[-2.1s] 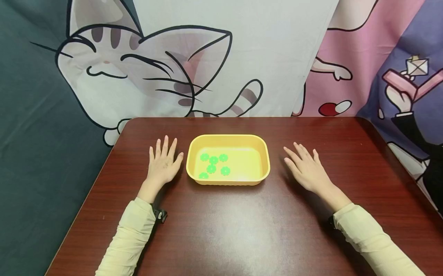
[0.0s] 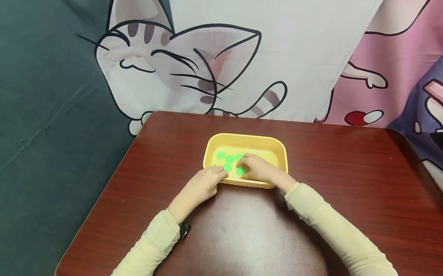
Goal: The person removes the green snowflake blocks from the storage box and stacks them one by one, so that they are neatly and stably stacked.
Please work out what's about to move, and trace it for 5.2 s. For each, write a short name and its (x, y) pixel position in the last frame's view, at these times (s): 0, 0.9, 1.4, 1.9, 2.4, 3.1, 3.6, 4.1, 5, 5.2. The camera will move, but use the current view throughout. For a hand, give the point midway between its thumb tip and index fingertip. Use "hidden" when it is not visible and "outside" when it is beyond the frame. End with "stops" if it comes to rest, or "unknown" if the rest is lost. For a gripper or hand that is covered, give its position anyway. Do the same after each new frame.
green snowflake block: (240, 171) (241, 169) (255, 156) (295, 150) (303, 164) (302, 172) stops
right hand: (238, 174) (238, 171) (254, 157) (292, 153) (302, 166) (300, 174) (298, 171) (281, 146) (238, 162) (237, 161)

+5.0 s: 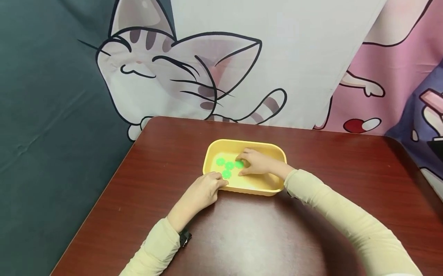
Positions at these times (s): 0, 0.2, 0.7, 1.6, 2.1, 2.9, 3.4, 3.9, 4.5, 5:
green snowflake block: (239, 164) (239, 164) (240, 165) (241, 166) (256, 157) (300, 170) (300, 178) stops
right hand: (238, 168) (237, 167) (238, 166) (239, 169) (255, 159) (298, 174) (299, 181) (299, 182) (295, 171) (263, 157)

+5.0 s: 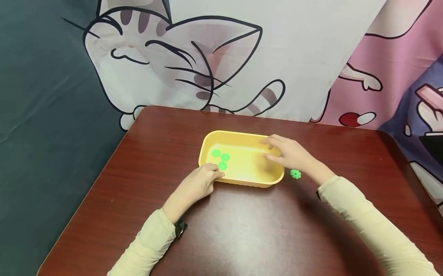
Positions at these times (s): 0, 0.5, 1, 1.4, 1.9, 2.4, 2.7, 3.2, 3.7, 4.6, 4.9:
green snowflake block: (223, 166) (223, 166) (223, 166) (223, 166) (224, 167) (235, 160) (255, 151) (289, 156) (297, 168) (296, 171) (296, 172)
right hand: (262, 150) (228, 165) (221, 168) (221, 168) (223, 169) (234, 162) (253, 154) (287, 159) (296, 170) stops

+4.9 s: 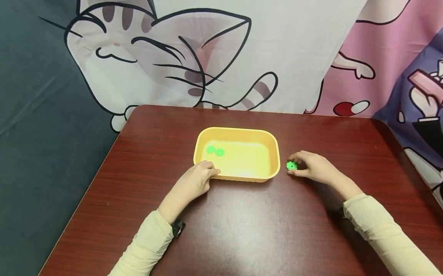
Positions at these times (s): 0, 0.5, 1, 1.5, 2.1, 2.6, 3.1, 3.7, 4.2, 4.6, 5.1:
green snowflake block: (220, 153) (220, 153) (220, 153) (220, 153) (220, 153) (218, 152) (218, 153) (219, 150) (233, 140) (267, 150) (291, 158)
right hand: (290, 167) (289, 151) (255, 142) (223, 137) (214, 147) (216, 155) (217, 155) (218, 152) (232, 142) (266, 152) (291, 161)

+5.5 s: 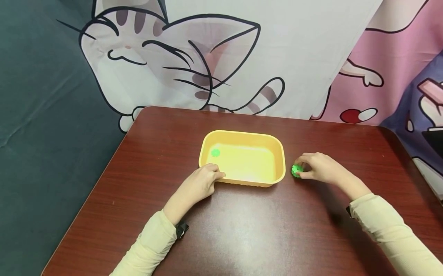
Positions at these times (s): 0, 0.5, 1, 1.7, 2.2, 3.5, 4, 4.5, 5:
right hand: (297, 172) (297, 175) (295, 175) (294, 173) (281, 152) (213, 155) stops

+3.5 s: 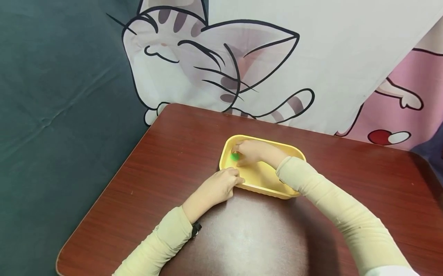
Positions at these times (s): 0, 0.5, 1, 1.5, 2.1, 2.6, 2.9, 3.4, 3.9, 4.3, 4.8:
green snowflake block: (235, 156) (235, 157) (237, 157) (235, 158) (240, 150) (295, 152) (345, 167) (337, 188) (322, 184) stops
right hand: (235, 159) (234, 159) (236, 160) (236, 161) (239, 153) (294, 155) (341, 171) (336, 190) (322, 186) (319, 185) (318, 184)

